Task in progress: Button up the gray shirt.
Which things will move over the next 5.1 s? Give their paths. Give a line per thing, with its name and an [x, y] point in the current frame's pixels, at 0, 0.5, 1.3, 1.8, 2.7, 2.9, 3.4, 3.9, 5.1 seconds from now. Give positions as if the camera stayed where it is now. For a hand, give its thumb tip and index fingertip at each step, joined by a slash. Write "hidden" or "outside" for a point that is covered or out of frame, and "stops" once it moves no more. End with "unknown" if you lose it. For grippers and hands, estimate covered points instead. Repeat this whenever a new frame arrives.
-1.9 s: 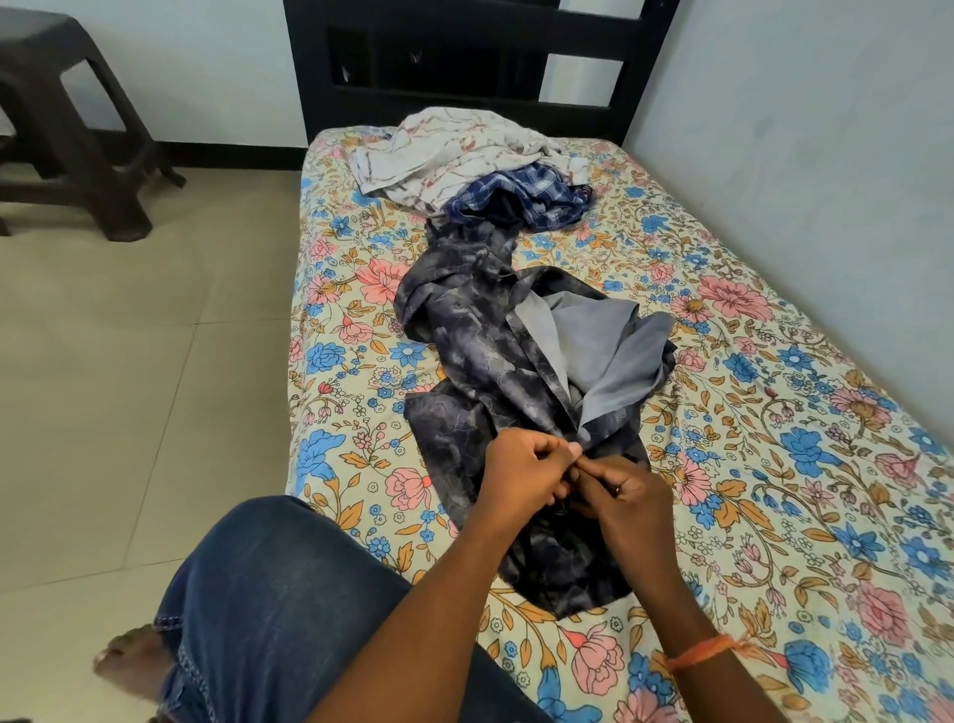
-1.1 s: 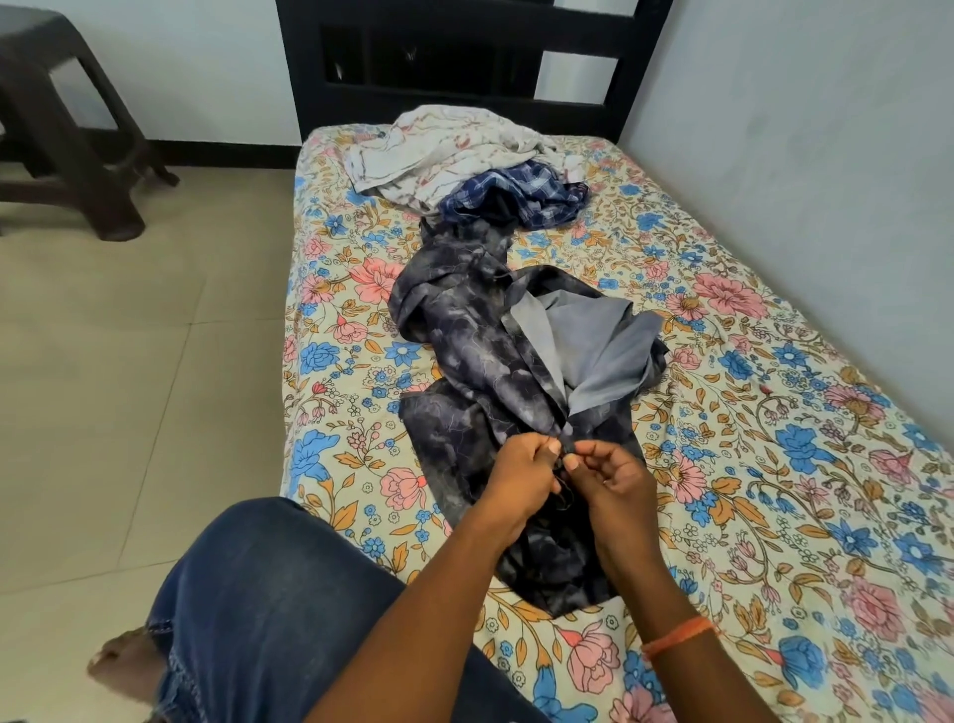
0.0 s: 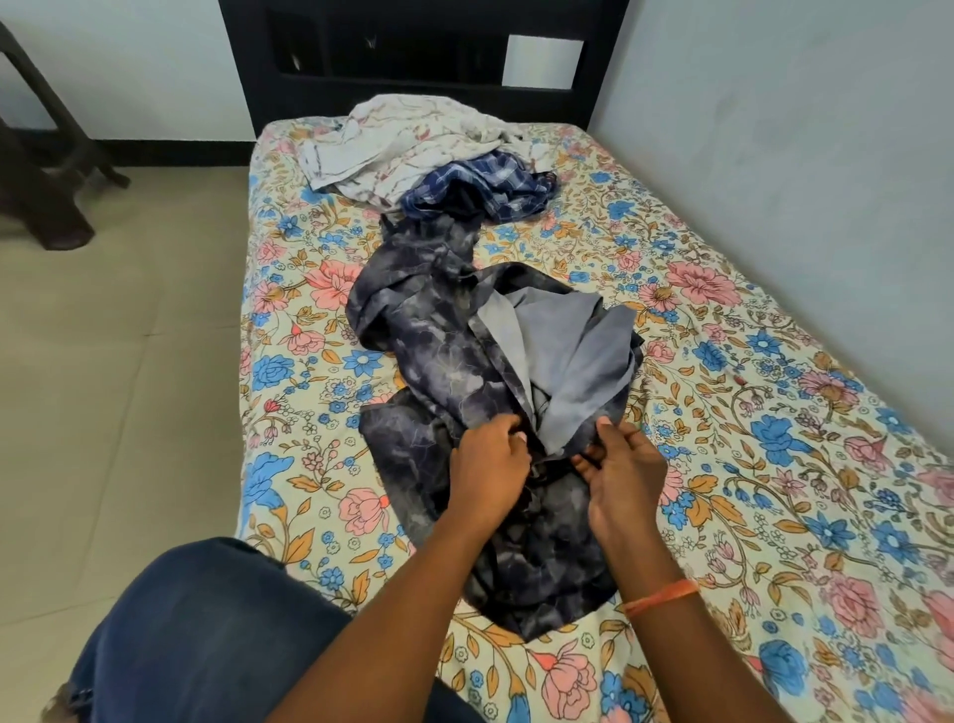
dark gray patterned shirt: [489, 400] [487, 386] [482, 356] [475, 390] [472, 399] stops
left hand: [520, 428]/[526, 425] [534, 417]/[544, 430] [530, 371]/[532, 374] [544, 432]/[553, 444] [531, 444]/[542, 450] [527, 446]/[542, 454] [545, 448]/[547, 449] [528, 432]/[538, 444] [530, 437]/[544, 442]
right hand: [599, 421]/[597, 426] [578, 417]/[575, 425] [631, 409]/[628, 416] [558, 440]/[558, 435] [547, 462]/[541, 455] [537, 460]/[539, 462] [544, 459]/[546, 452] [544, 453]/[546, 441] [557, 443]/[558, 437]

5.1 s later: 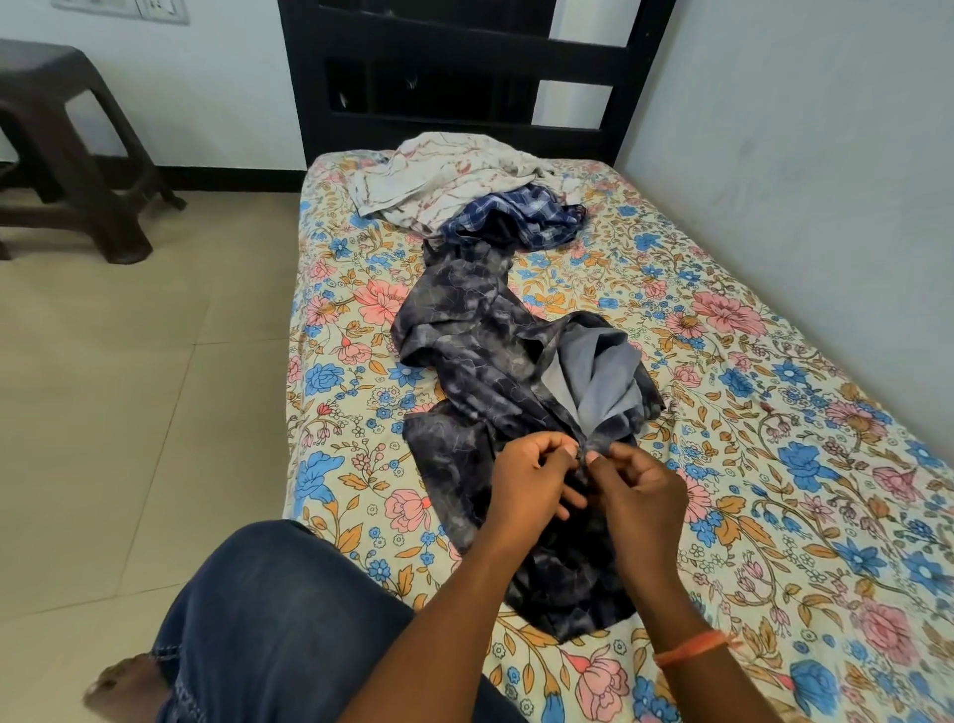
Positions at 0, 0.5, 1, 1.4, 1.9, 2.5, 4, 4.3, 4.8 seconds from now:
left hand: [568, 446]/[581, 452] [569, 450]/[579, 456] [566, 450]/[573, 457] [566, 452]/[582, 463] [587, 460]/[589, 468] [566, 450]/[576, 467] [585, 460]/[582, 464] [563, 428]/[565, 415] [579, 398]/[583, 398]
right hand: [593, 454]/[594, 448] [589, 463]/[589, 459] [585, 468]/[583, 457] [583, 471]/[584, 466] [581, 468]/[588, 470] [581, 467]/[587, 452] [623, 427]/[626, 425] [634, 429]/[629, 434] [622, 419]/[618, 423]

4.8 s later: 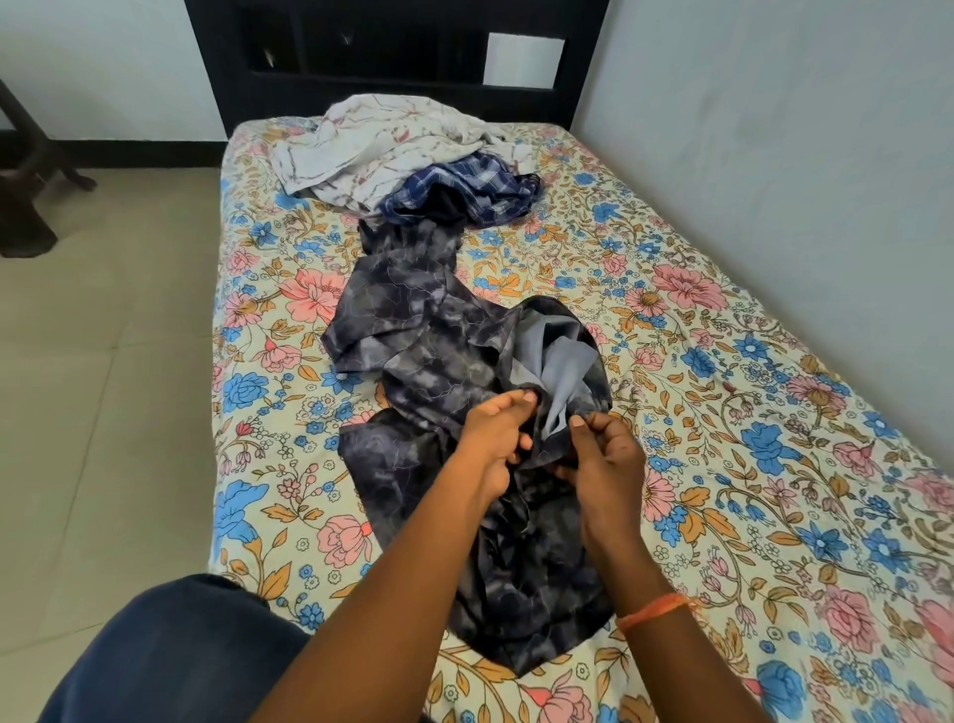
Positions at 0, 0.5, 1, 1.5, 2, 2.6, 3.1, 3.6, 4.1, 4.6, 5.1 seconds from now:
dark gray patterned shirt: [465, 394] [510, 435] [457, 410] [472, 404] [454, 419] stops
left hand: [533, 397]/[536, 397] [496, 376]/[501, 402] [511, 434]/[521, 441] [438, 403]/[462, 401] [516, 447]/[523, 450] [515, 445]/[526, 449] [507, 448]/[519, 450] [508, 452]/[520, 459] [519, 460]/[515, 486] [504, 448]/[504, 467] [505, 457]/[508, 478]
right hand: [579, 420]/[574, 424] [654, 391]/[649, 392] [548, 438]/[549, 437] [598, 408]/[598, 412] [535, 451]/[539, 448] [540, 452]/[540, 447] [525, 457]/[524, 454] [523, 465]/[527, 459] [528, 468]/[532, 462] [525, 460]/[523, 453] [529, 453]/[521, 458]

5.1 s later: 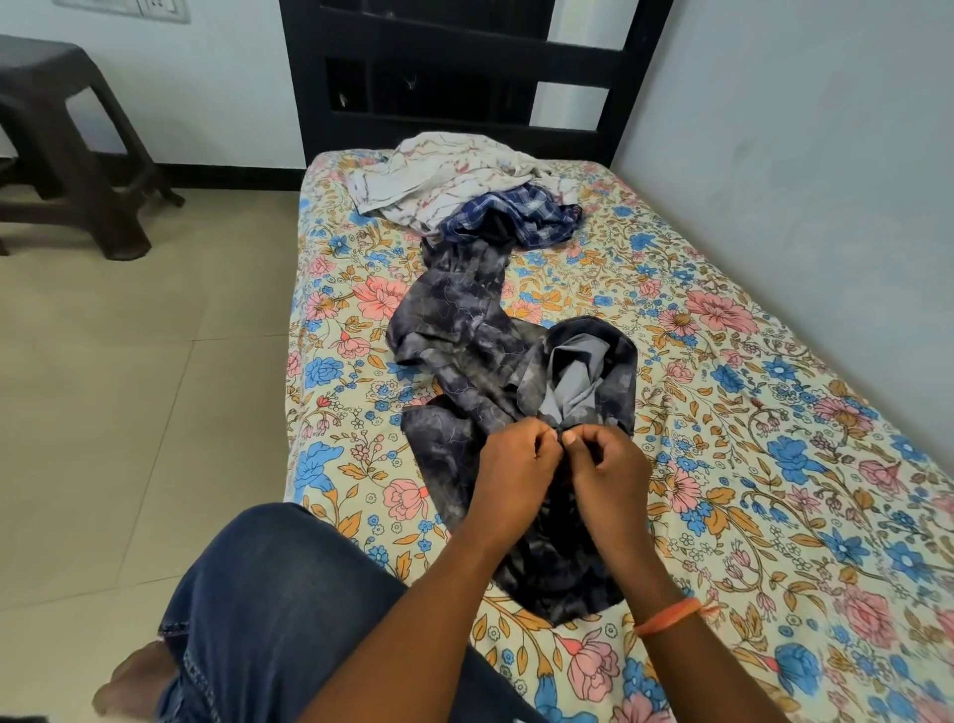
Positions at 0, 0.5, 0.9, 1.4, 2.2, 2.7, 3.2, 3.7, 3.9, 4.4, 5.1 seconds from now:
dark gray patterned shirt: [510, 404] [508, 403] [509, 407] [547, 443] [578, 381] [534, 421] [537, 425] [536, 433] [540, 434] [535, 432] [532, 449]
left hand: [551, 433]/[552, 453] [557, 433]/[554, 449] [544, 456]/[544, 465] [561, 376]/[528, 362] [564, 197]/[561, 197] [446, 388]/[451, 396] [419, 332]/[429, 358] [476, 401]/[476, 415] [525, 478]/[549, 476] [482, 392]/[478, 397] [484, 412]/[474, 372]
right hand: [571, 433]/[564, 438] [575, 434]/[572, 449] [589, 444]/[587, 452] [624, 381]/[632, 383] [765, 188]/[752, 169] [572, 302]/[586, 317] [488, 415]/[506, 412] [491, 322]/[521, 354] [486, 362]/[524, 359] [528, 507]/[514, 506] [527, 411]/[506, 409]

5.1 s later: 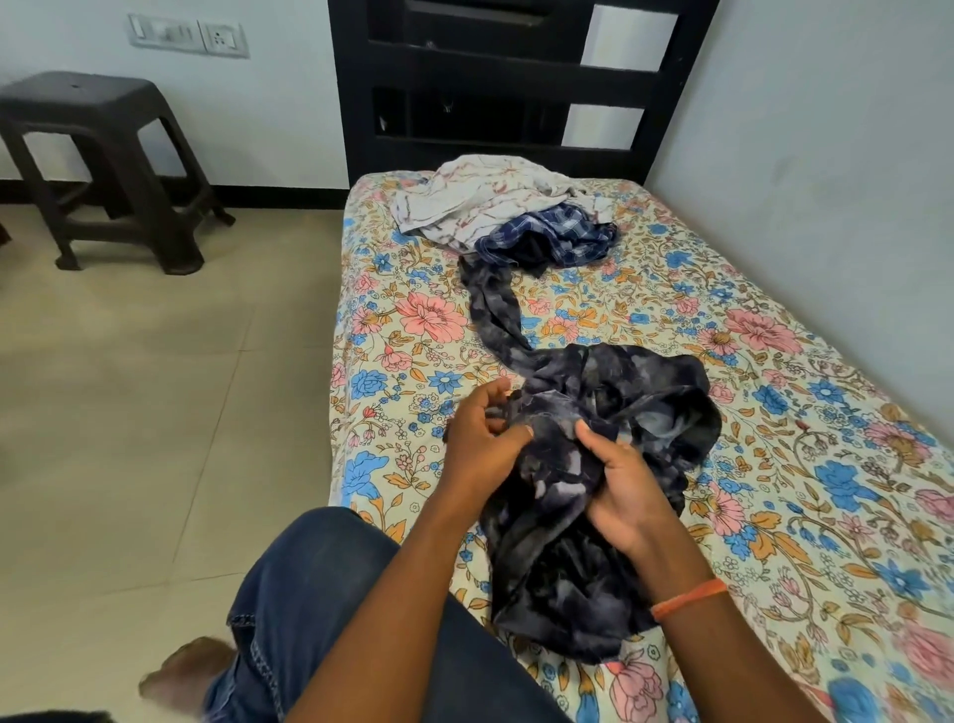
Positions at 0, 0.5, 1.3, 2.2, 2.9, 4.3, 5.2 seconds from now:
left hand: [528, 427]/[518, 388] [534, 436]/[543, 412] [522, 430]/[531, 410] [573, 487]/[614, 433] [565, 487]/[575, 485] [580, 496]/[574, 493] [584, 487]/[590, 479]
right hand: [570, 427]/[548, 425] [574, 424]/[570, 420] [613, 445]/[609, 437] [583, 487]/[579, 460] [608, 496]/[614, 479] [580, 484]/[605, 465] [593, 506]/[607, 442]

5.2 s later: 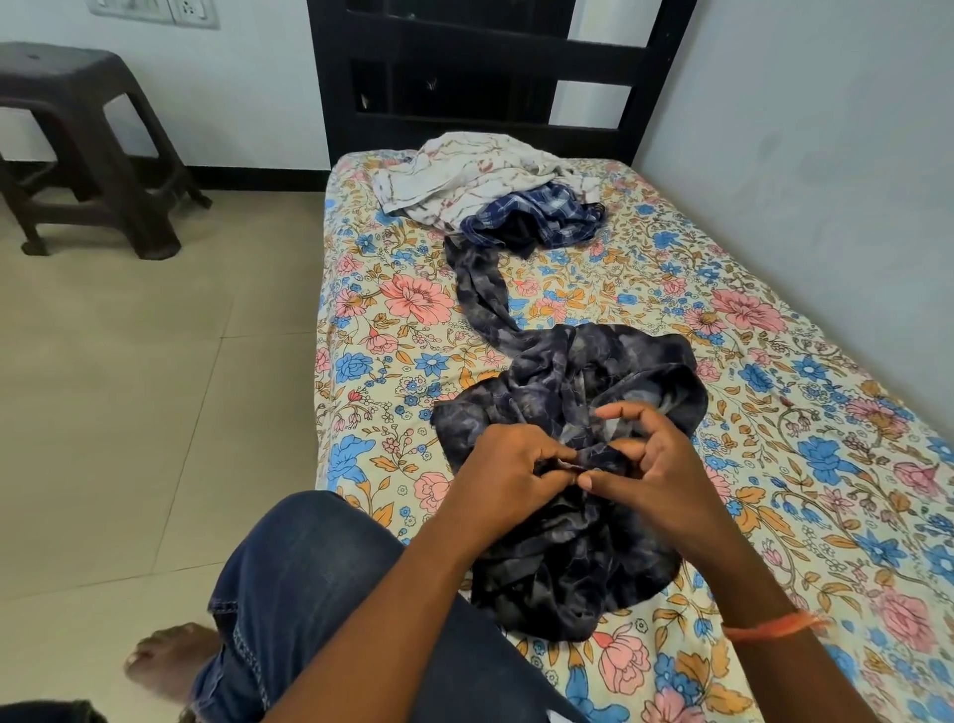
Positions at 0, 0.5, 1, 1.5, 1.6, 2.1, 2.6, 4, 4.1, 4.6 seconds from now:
dark gray patterned shirt: [575, 443] [574, 443] [574, 442] [573, 443] [572, 443] [569, 453] [571, 473] [549, 487] [547, 489] [555, 460]
left hand: [573, 465]/[578, 457] [560, 471]/[565, 471] [556, 449]/[562, 461] [555, 441]/[554, 460] [559, 440]/[561, 462] [462, 416]/[459, 356] [558, 383]/[538, 334] [535, 455]/[540, 445] [535, 466]/[536, 462] [500, 360]/[482, 343]
right hand: [581, 483]/[595, 420] [568, 491]/[585, 432] [568, 470]/[599, 438] [566, 470]/[579, 431] [566, 472]/[582, 429] [649, 386]/[664, 357] [533, 426]/[520, 425] [553, 347]/[593, 382] [533, 373]/[579, 384] [652, 292]/[629, 279]

